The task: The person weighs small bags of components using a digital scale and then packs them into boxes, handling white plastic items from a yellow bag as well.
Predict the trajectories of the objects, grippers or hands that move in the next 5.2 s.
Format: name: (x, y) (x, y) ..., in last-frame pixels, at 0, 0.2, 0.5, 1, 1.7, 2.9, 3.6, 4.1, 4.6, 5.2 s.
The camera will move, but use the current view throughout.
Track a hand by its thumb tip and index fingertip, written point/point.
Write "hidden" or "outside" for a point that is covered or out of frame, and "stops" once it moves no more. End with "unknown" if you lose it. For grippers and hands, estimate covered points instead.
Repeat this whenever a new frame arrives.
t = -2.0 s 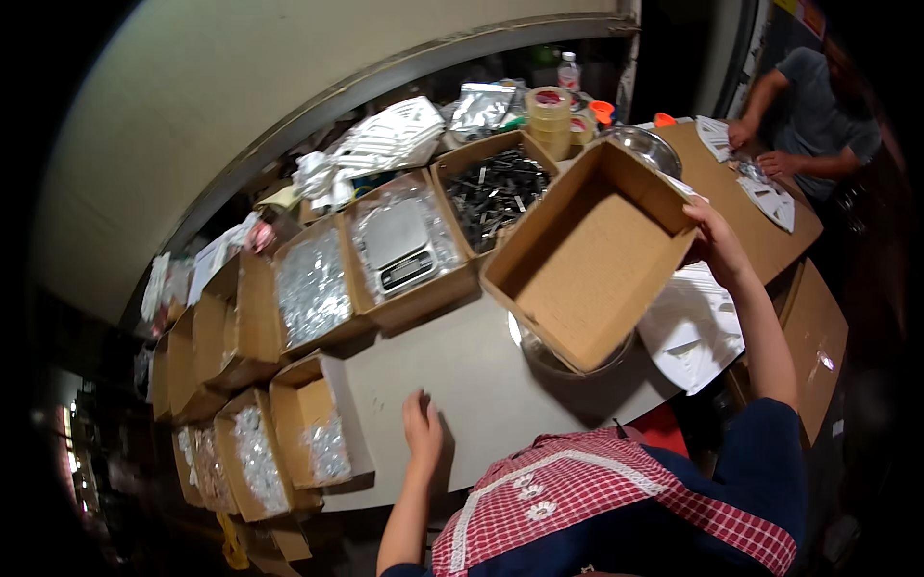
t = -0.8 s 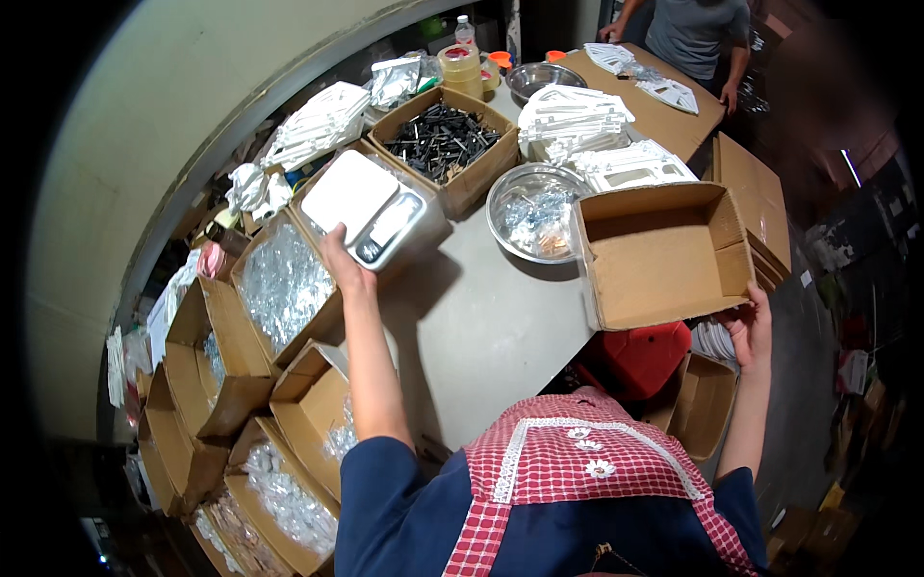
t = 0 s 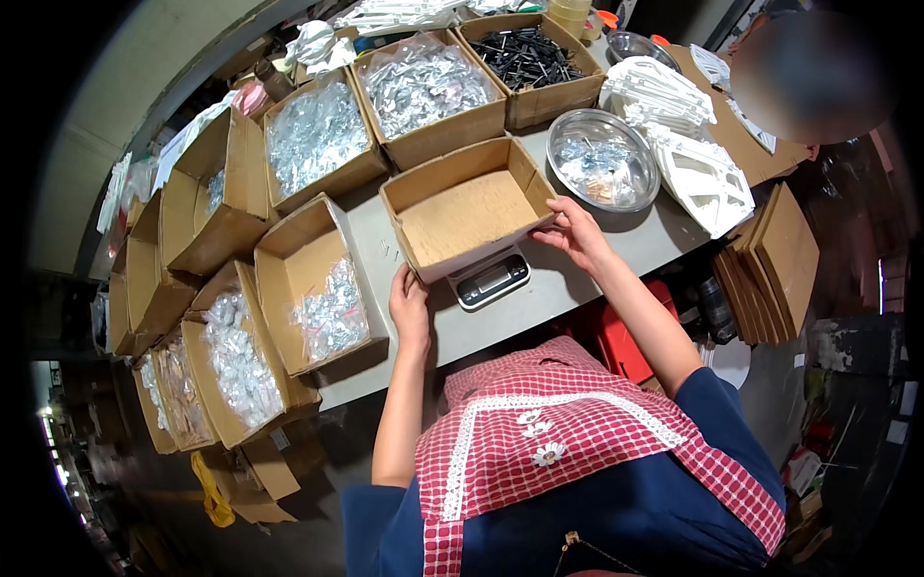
left hand: (424, 283)/(413, 265) (428, 298)/(413, 276) (441, 277)/(439, 255) (447, 256)/(448, 251) (433, 258)/(441, 260) (416, 317)/(399, 299) (416, 338)/(405, 309) (415, 335)/(402, 309) unknown
right hand: (554, 204)/(545, 198) (544, 206)/(533, 208) (541, 237)/(539, 247) (504, 310)/(501, 285) (505, 305)/(489, 287) (577, 250)/(583, 236) (585, 256)/(586, 243) (582, 260)/(584, 245) (746, 154)/(745, 153) (724, 238)/(710, 232)

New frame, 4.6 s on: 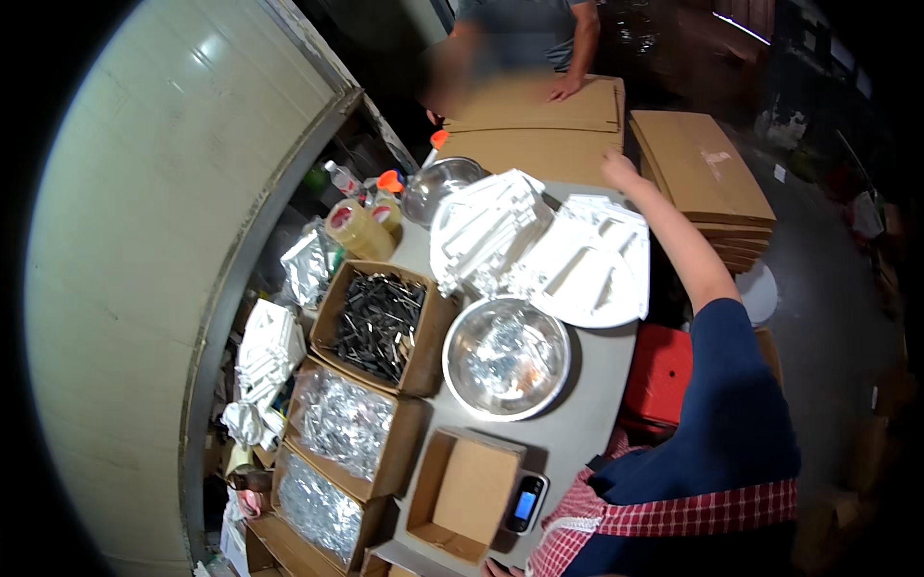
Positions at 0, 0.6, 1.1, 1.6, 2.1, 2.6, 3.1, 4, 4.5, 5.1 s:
right hand: (600, 159)/(599, 155) (659, 238)/(645, 243) (651, 234)/(644, 246) (643, 243)/(643, 246) (650, 231)/(646, 247) (646, 229)/(646, 245) (648, 230)/(647, 244) (632, 245)/(635, 235) (641, 232)/(631, 234) (601, 451)/(581, 456)

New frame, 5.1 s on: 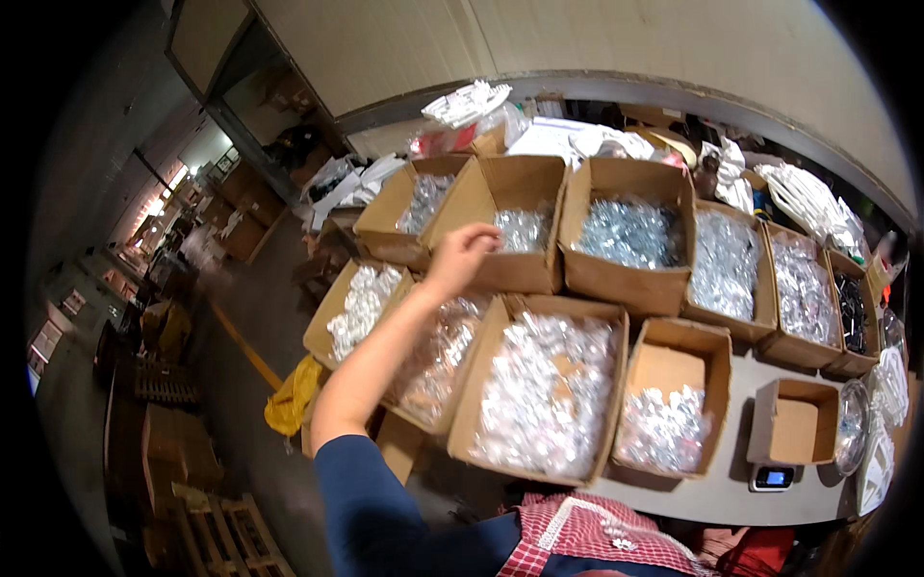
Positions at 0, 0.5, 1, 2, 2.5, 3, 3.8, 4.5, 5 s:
bunch of small clear bags of metal hardware: hidden (426, 193) (464, 147) (588, 195) (625, 209) (773, 369) (789, 431) stops
left hand: (490, 240)/(498, 232) (426, 186)/(414, 172) (466, 148)/(474, 139) (615, 180)/(617, 174) (645, 206)/(637, 210) (788, 376)/(788, 372) (692, 370)/(687, 365) (684, 373)/(687, 358) (686, 369)/(691, 353)
right hand: (746, 522)/(737, 506) (725, 513)/(724, 528) (725, 518)/(721, 541) (714, 510)/(718, 533) (703, 502)/(713, 528) (662, 510)/(698, 516) (817, 477)/(824, 471) (817, 485)/(825, 480) (818, 485)/(826, 479)

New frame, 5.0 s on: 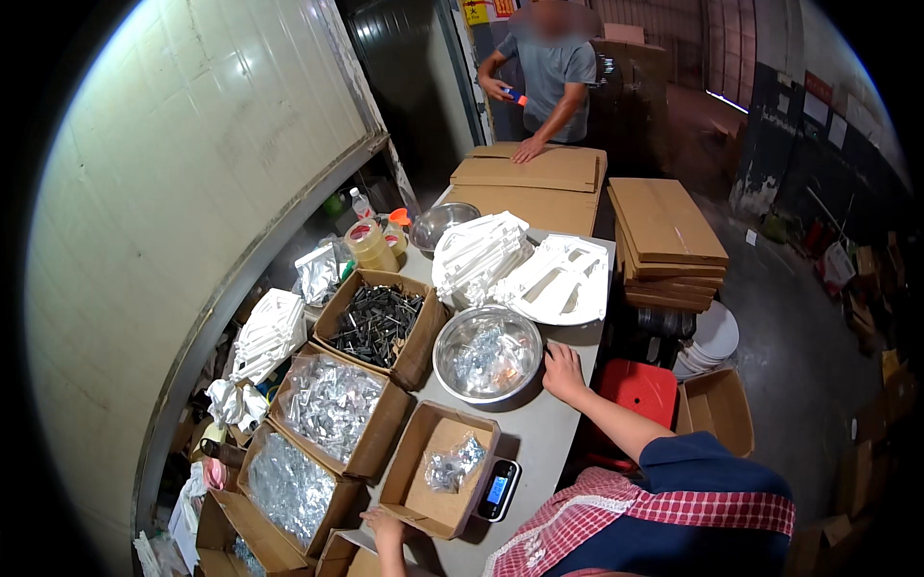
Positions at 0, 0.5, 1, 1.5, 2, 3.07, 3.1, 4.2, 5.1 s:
small clear bag of screws: hidden hidden hidden hidden hidden (322, 482) (335, 485) (440, 515) (440, 515)
left hand: (394, 512)/(380, 503) (393, 514)/(373, 505) (395, 516)/(379, 508) (402, 508)/(385, 505) (339, 482)/(337, 477) (305, 488)/(313, 478) (315, 488)/(322, 481) (446, 480)/(455, 453) (342, 396)/(333, 396)
right hand: (551, 371)/(548, 358) (546, 369)/(544, 357) (553, 373)/(548, 357) (549, 347)/(541, 332) (563, 355)/(555, 337) (559, 358)/(551, 339) (559, 358)/(551, 339) (554, 361)/(548, 345) (555, 367)/(551, 345)

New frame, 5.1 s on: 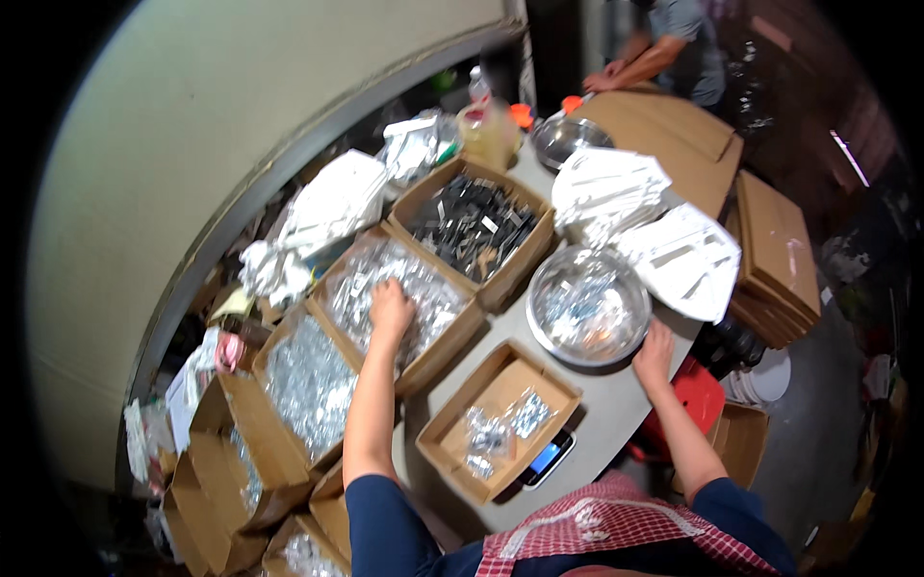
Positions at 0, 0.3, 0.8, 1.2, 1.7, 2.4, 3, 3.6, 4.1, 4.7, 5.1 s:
small hardware bag with black hex key: (390, 290) (366, 287) (450, 222) (452, 228) (472, 252) (459, 238) (528, 412) stops
small clear bags of silver fittings: hidden hidden hidden hidden hidden hidden hidden (392, 499) (377, 537) (332, 547) (310, 545)
left hand: (407, 291)/(395, 288) (370, 272)/(374, 272) (469, 239)/(454, 213) (461, 232)/(454, 231) (478, 247)/(466, 242) (470, 218)/(477, 223) (482, 409)/(507, 401) (397, 495)/(390, 493) (363, 536)/(355, 521) (344, 546)/(335, 543) (310, 552)/(312, 543)
right hand: (644, 343)/(650, 319) (641, 345)/(648, 325) (645, 350)/(647, 327) (643, 346)/(647, 327) (640, 346)/(643, 326) (639, 346)/(643, 327) (640, 335)/(641, 320) (647, 328)/(648, 313) stops

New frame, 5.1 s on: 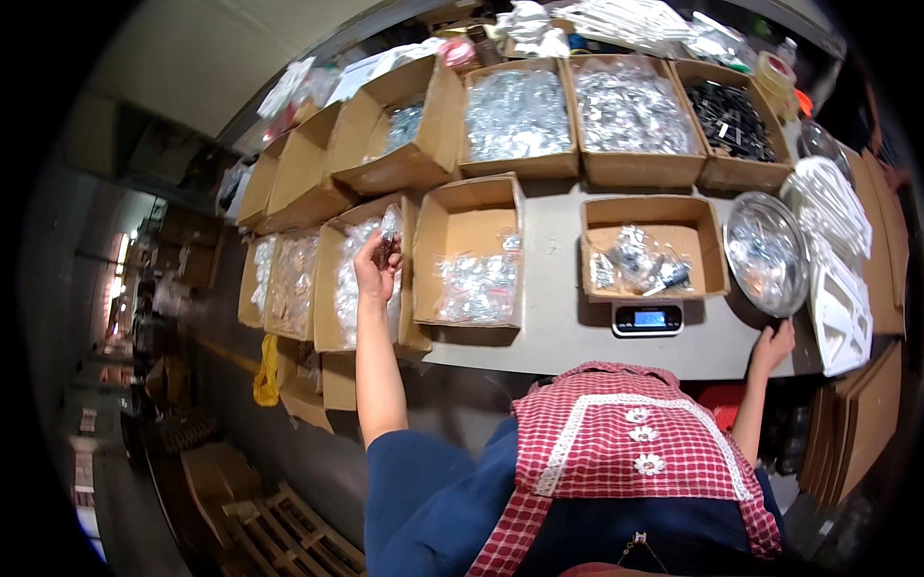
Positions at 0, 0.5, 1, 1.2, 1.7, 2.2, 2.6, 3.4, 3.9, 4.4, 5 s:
small clear bags of silver fittings: (388, 231) (625, 253) hidden hidden hidden hidden hidden hidden hidden hidden hidden
small bags of wooden dowels and white plastic caps: hidden hidden hidden (291, 284) (253, 305) (254, 297) (326, 289) (638, 233) (666, 240) stops
left hand: (379, 239)/(388, 234) (577, 242)/(569, 218) (289, 279)/(285, 273) (286, 284)/(287, 278) (249, 289)/(253, 286) (255, 292)/(258, 290) (326, 291)/(326, 286) (637, 257)/(646, 235) (490, 384)/(499, 387) (500, 368)/(502, 375) (505, 361)/(514, 367)
right hand: (771, 328)/(781, 320) (768, 324)/(779, 314) (725, 367)/(738, 356) (633, 382)/(632, 382) (560, 411)/(575, 399) (536, 458)/(546, 452) (529, 458)/(543, 453) (514, 540)/(511, 536) (633, 484)/(632, 484) (620, 456)/(619, 459) (742, 355)/(732, 352)

